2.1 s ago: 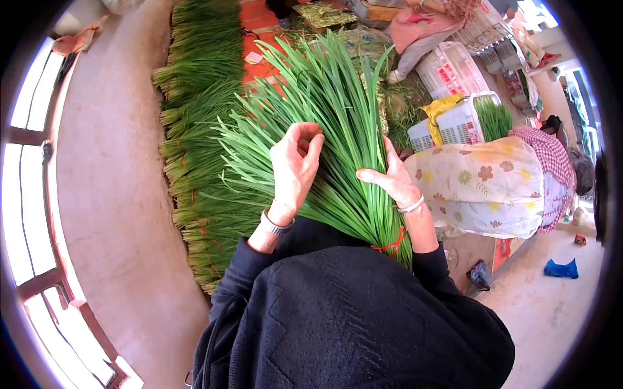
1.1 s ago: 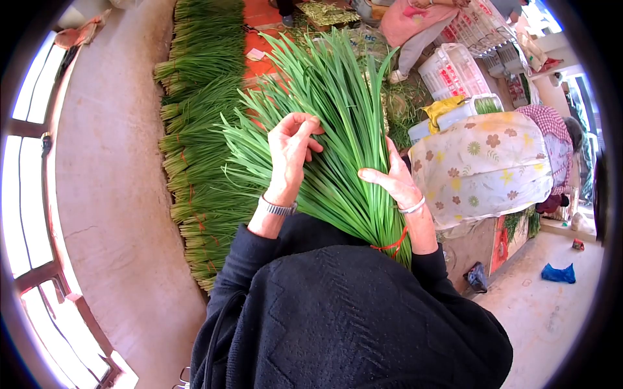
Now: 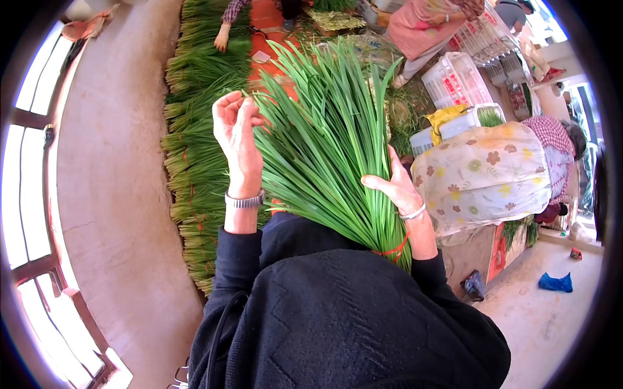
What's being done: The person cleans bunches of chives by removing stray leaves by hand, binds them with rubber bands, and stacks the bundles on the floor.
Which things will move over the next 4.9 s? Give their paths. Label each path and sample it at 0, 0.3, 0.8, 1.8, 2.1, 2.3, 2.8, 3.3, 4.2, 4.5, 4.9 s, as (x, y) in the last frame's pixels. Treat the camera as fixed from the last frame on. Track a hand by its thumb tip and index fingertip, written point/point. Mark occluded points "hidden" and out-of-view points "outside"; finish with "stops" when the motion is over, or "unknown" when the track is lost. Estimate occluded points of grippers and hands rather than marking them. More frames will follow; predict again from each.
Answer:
bunch of green chives with red band: (339, 165) (341, 167) (341, 165) (339, 151) (328, 149) (323, 149) (321, 156) (312, 144) (316, 123) (324, 118) (324, 114)
left hand: (251, 101)/(247, 94) (298, 98)/(288, 77) (294, 113)/(288, 97) (291, 37)/(293, 36) (308, 24)/(302, 36) (314, 35)/(309, 38) (309, 40)/(301, 44) (338, 11)/(325, 14) (356, 17)/(360, 27) (353, 8)/(359, 14) (350, 10)/(353, 12)
right hand: (365, 179)/(381, 142) (366, 179)/(380, 140) (367, 178)/(381, 138) (369, 169)/(379, 130) (364, 174)/(377, 129) (361, 177)/(377, 133) (354, 178)/(370, 136) (348, 177)/(366, 132) (350, 151)/(361, 117) (358, 139)/(369, 105) (357, 135)/(368, 101)

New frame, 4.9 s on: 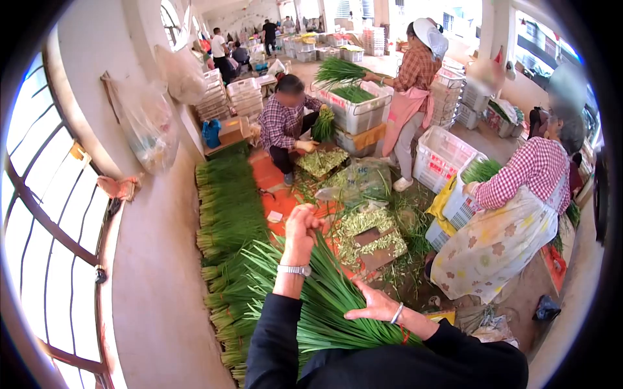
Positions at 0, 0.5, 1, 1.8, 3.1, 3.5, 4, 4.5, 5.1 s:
bunch of green chives with red band: (319, 306) (352, 270) (347, 215) (338, 201) (341, 226) (328, 224) (331, 215) (336, 217) (331, 220)
left hand: (311, 207)/(314, 207) (272, 281)/(282, 283) (340, 244)/(340, 235) (351, 216)/(343, 211) (336, 230)/(344, 226) (336, 228)/(341, 223) (339, 210)/(346, 208) (333, 221)/(351, 218) (340, 241)/(347, 238)
right hand: (347, 316)/(353, 279) (373, 276)/(378, 248) (365, 231)/(374, 206) (363, 278)/(385, 239) (392, 220)/(389, 218) (364, 223)/(366, 221) (371, 220)/(367, 216) (358, 225)/(360, 223) (346, 225)/(346, 228)

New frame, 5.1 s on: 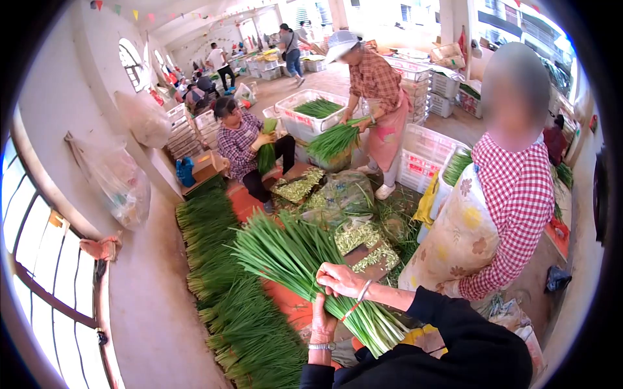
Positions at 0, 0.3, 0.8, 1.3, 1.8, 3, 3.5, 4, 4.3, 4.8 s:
bunch of green chives with red band: (307, 267) (313, 267) (342, 261) (337, 276) (346, 293) (408, 230) stops
left hand: (318, 292)/(326, 285) (335, 284)/(335, 276) (373, 277)/(370, 270) (355, 289)/(355, 282) (314, 297)/(311, 293) (323, 378)/(324, 375) outside outside outside outside
right hand: (320, 279)/(321, 280) (330, 265)/(328, 268) (360, 201)/(347, 205) (393, 282)/(381, 289) (394, 300)/(377, 288) (414, 229)/(405, 239) (426, 239)/(409, 253) (366, 362)/(367, 360) (351, 379)/(355, 378) (340, 386)/(343, 385)

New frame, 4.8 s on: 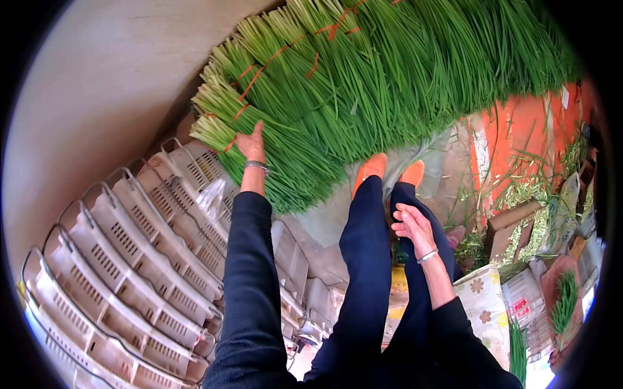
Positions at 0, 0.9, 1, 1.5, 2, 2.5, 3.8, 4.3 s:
bunch of green chives with red band: (268, 138) (321, 184) (363, 210) hidden hidden hidden hidden outside
left hand: (261, 121)/(243, 131) (326, 186)/(304, 139) (373, 252)/(391, 186) unknown
right hand: (405, 212)/(399, 206) (429, 210)/(406, 213) (474, 215)/(434, 216) unknown

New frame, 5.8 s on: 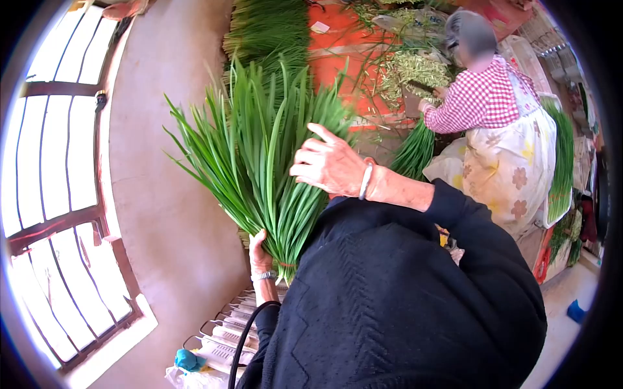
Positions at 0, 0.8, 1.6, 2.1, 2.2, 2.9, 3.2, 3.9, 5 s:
bunch of green chives with red band: (271, 187) (268, 180) (272, 182) (271, 179) (271, 179) (275, 173) (277, 175) (277, 172) (282, 168)
left hand: (263, 233)/(266, 217) (257, 226)/(263, 214) (260, 230)/(267, 218) (261, 231)/(268, 222) (260, 234)/(266, 222) (260, 233)/(266, 219) (261, 230)/(268, 219) (262, 228)/(269, 217) (269, 222)/(276, 213)
right hand: (299, 180)/(303, 173) (294, 131)/(290, 123) (277, 122)/(282, 121) (309, 52)/(301, 61) (316, 24)/(307, 38) (342, 0)/(332, 2) (330, 33)/(321, 26) (312, 82)/(310, 80) (366, 71)/(361, 73)

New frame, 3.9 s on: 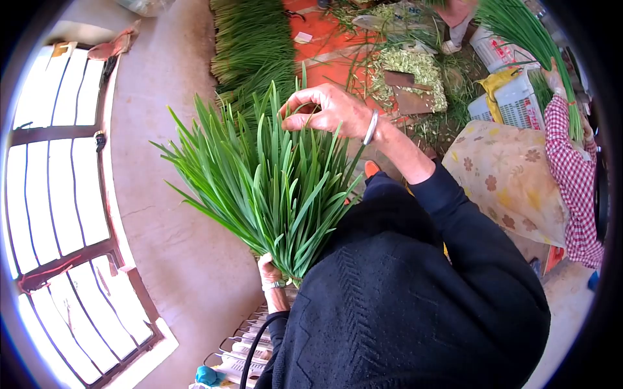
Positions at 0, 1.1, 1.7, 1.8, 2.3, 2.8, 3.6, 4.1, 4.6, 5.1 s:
bunch of green chives with red band: (277, 199) (281, 196) (279, 201) (277, 202) (275, 206) (269, 208) (266, 207) (269, 210) stops
right hand: (286, 127)/(286, 121) (344, 106)/(340, 106) (326, 136)/(325, 137) (329, 129)/(325, 133) (359, 90)/(357, 78) (283, 214)/(279, 209) (280, 189)/(280, 185) (264, 206)/(273, 194) (273, 205)/(278, 198) (297, 132)/(301, 133)

